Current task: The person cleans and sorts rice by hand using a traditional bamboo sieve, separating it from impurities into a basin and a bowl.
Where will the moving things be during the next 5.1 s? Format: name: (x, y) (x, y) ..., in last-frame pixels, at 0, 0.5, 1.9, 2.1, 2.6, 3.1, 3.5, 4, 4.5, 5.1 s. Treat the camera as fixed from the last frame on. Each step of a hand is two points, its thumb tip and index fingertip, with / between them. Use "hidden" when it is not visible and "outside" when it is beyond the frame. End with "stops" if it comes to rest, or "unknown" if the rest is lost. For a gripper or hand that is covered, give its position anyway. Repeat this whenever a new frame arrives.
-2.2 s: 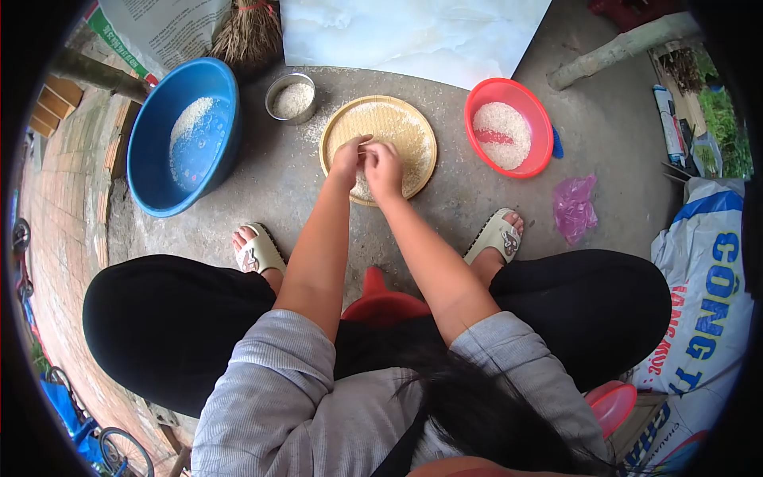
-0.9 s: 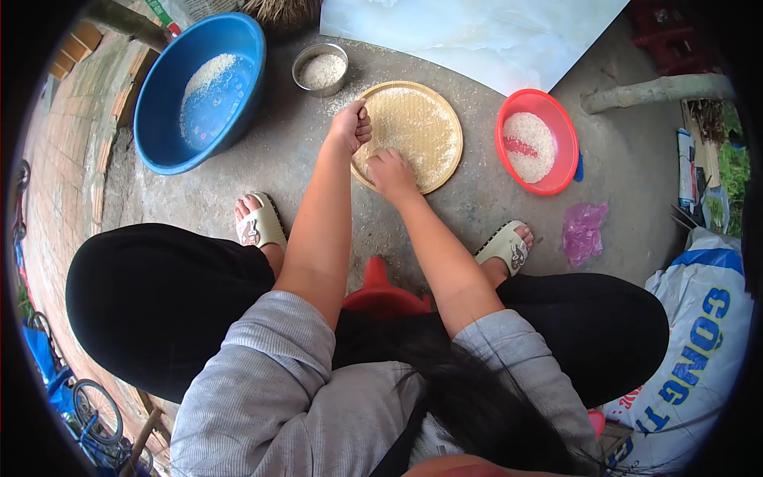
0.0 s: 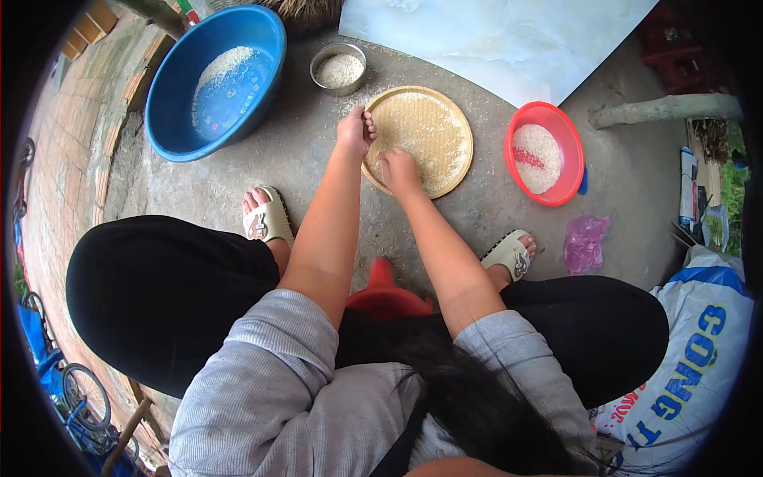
round woven bamboo sieve: (415, 142) (415, 142) (583, 43) (620, 77) outside (533, 26) (539, 22) outside (531, 18) outside
left hand: (364, 103)/(366, 115) (355, 101)/(358, 107) outside outside outside outside outside outside outside outside
right hand: (383, 162)/(379, 157) (393, 130)/(399, 109) (666, 83)/(649, 87) (691, 97)/(669, 95) (652, 20)/(637, 30) (617, 33)/(605, 40) (619, 40)/(610, 48) (607, 18)/(590, 26) (610, 27)/(595, 34) (619, 27)/(597, 36)

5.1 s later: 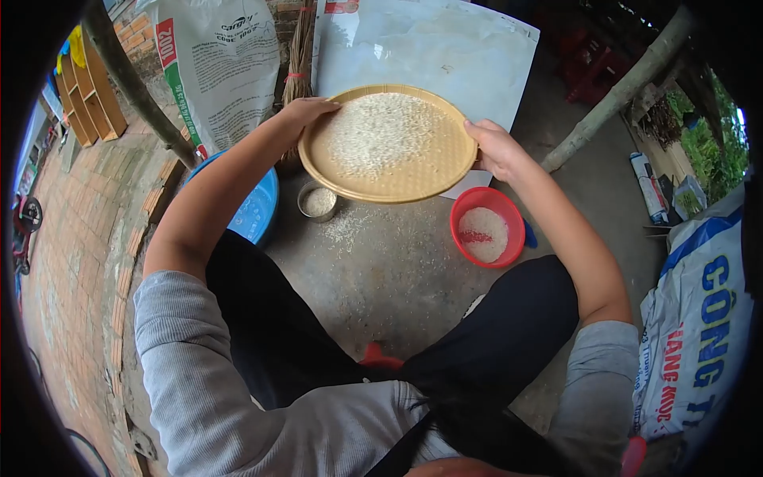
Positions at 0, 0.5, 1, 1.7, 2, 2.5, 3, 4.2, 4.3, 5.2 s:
round woven bamboo sieve: (389, 143) (396, 144) (405, 144) (422, 148) (409, 147) (409, 147) (416, 155) (426, 157) (409, 151) (410, 144)
left hand: (339, 105)/(347, 108) (341, 108)/(346, 113) (348, 109)/(352, 112) (368, 101)/(366, 105) (352, 108)/(350, 116) (353, 112)/(352, 115) (359, 117)/(357, 123) (365, 120)/(366, 121) (353, 111)/(357, 114) (347, 107)/(353, 110)
right hand: (467, 120)/(459, 134) (475, 118)/(468, 128) (479, 117)/(470, 126) (484, 129)/(472, 135) (479, 125)/(467, 130) (480, 125)/(467, 132) (479, 133)/(467, 141) (478, 139)/(466, 149) (478, 132)/(465, 143) (469, 127)/(458, 129)

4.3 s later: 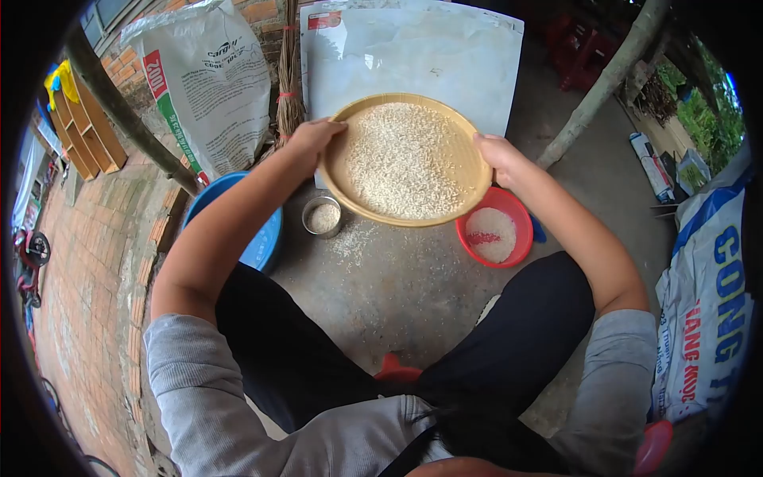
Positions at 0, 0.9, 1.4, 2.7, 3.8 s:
round woven bamboo sieve: (405, 160) (406, 153) (421, 157) (393, 153) (417, 149)
right hand: (472, 133)/(461, 145) (463, 129)/(452, 132) (467, 136)/(462, 137) stops

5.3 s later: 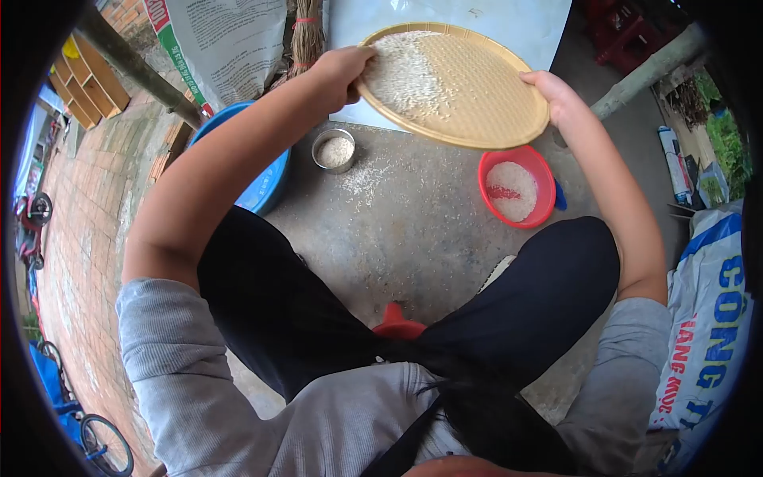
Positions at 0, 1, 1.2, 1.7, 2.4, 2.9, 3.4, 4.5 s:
round woven bamboo sieve: (452, 85) (414, 78) (458, 86) (442, 81) (446, 83) (422, 80) (458, 84) (458, 86)
left hand: (373, 49)/(372, 63) (347, 44)/(355, 59) (384, 52)/(381, 64) (367, 41)/(373, 50) (368, 40)/(372, 50) (354, 45)/(359, 58) (380, 47)/(377, 61) (374, 52)/(377, 57)
right hand: (514, 70)/(499, 75) (502, 68)/(482, 72) (519, 80)/(502, 83) (516, 79)/(502, 81) (512, 80)/(497, 84) (505, 70)/(485, 74) (524, 80)/(506, 83) (522, 79)/(503, 82)

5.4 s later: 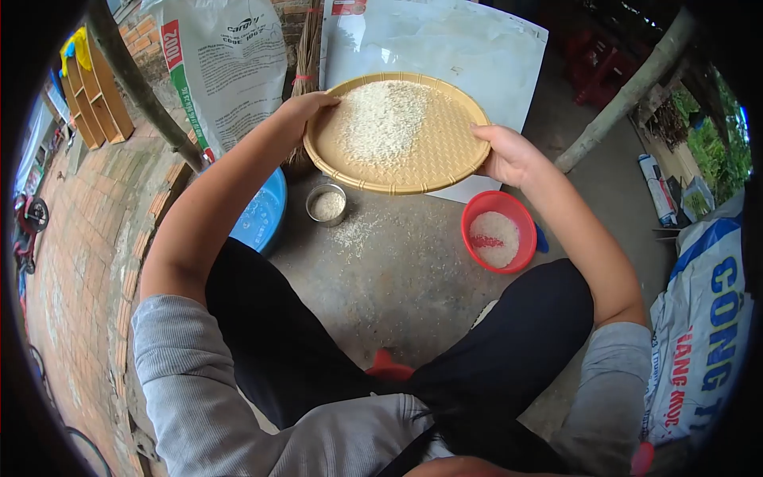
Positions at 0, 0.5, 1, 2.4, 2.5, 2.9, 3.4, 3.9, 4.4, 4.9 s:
round woven bamboo sieve: (397, 132) (431, 138) (431, 139) (414, 141) (446, 147) (446, 147) (432, 140) (419, 136) (406, 135) (428, 140)
left hand: (340, 102)/(347, 114) (361, 105)/(364, 110) (364, 104)/(365, 109) (351, 104)/(359, 115) (373, 112)/(377, 116) (377, 115)/(379, 111) (368, 108)/(371, 104) (355, 103)/(359, 113) (343, 108)/(348, 115) (356, 116)/(357, 119)
right hand: (475, 128)/(458, 132) (496, 128)/(480, 131) (497, 128)/(482, 133) (492, 132)/(475, 135) (505, 134)/(490, 137) (502, 138)/(487, 143) (492, 136)/(477, 140) (486, 133)/(472, 138) (476, 130)/(461, 133) (490, 123)/(476, 128)

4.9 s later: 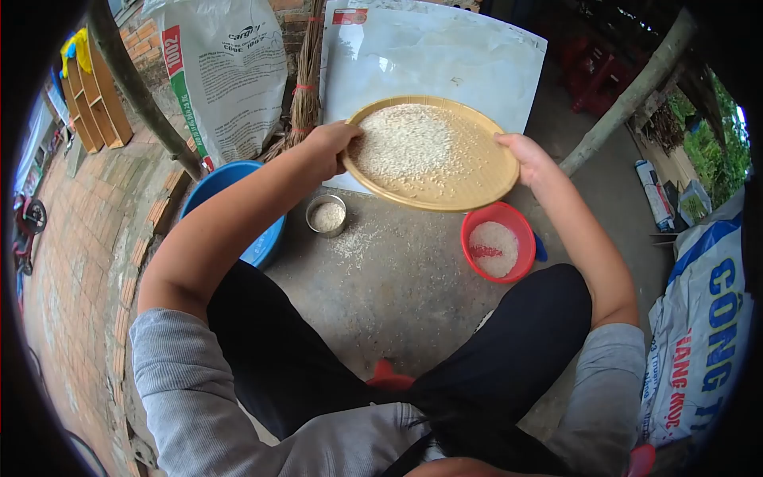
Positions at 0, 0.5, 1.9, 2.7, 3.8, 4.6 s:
round woven bamboo sieve: (430, 153) (438, 149) (438, 162) (426, 162) (451, 181) (406, 257)
left hand: (359, 128)/(359, 132) (372, 119)/(375, 119) (371, 133)/(372, 141) (367, 126)/(366, 126) (390, 152)/(388, 152) (365, 265)/(358, 265)
right hand: (492, 136)/(477, 140) (497, 138)/(481, 143) (497, 154)/(483, 159) (493, 156)/(481, 164) (514, 167)/(501, 174) (445, 242)/(447, 226)

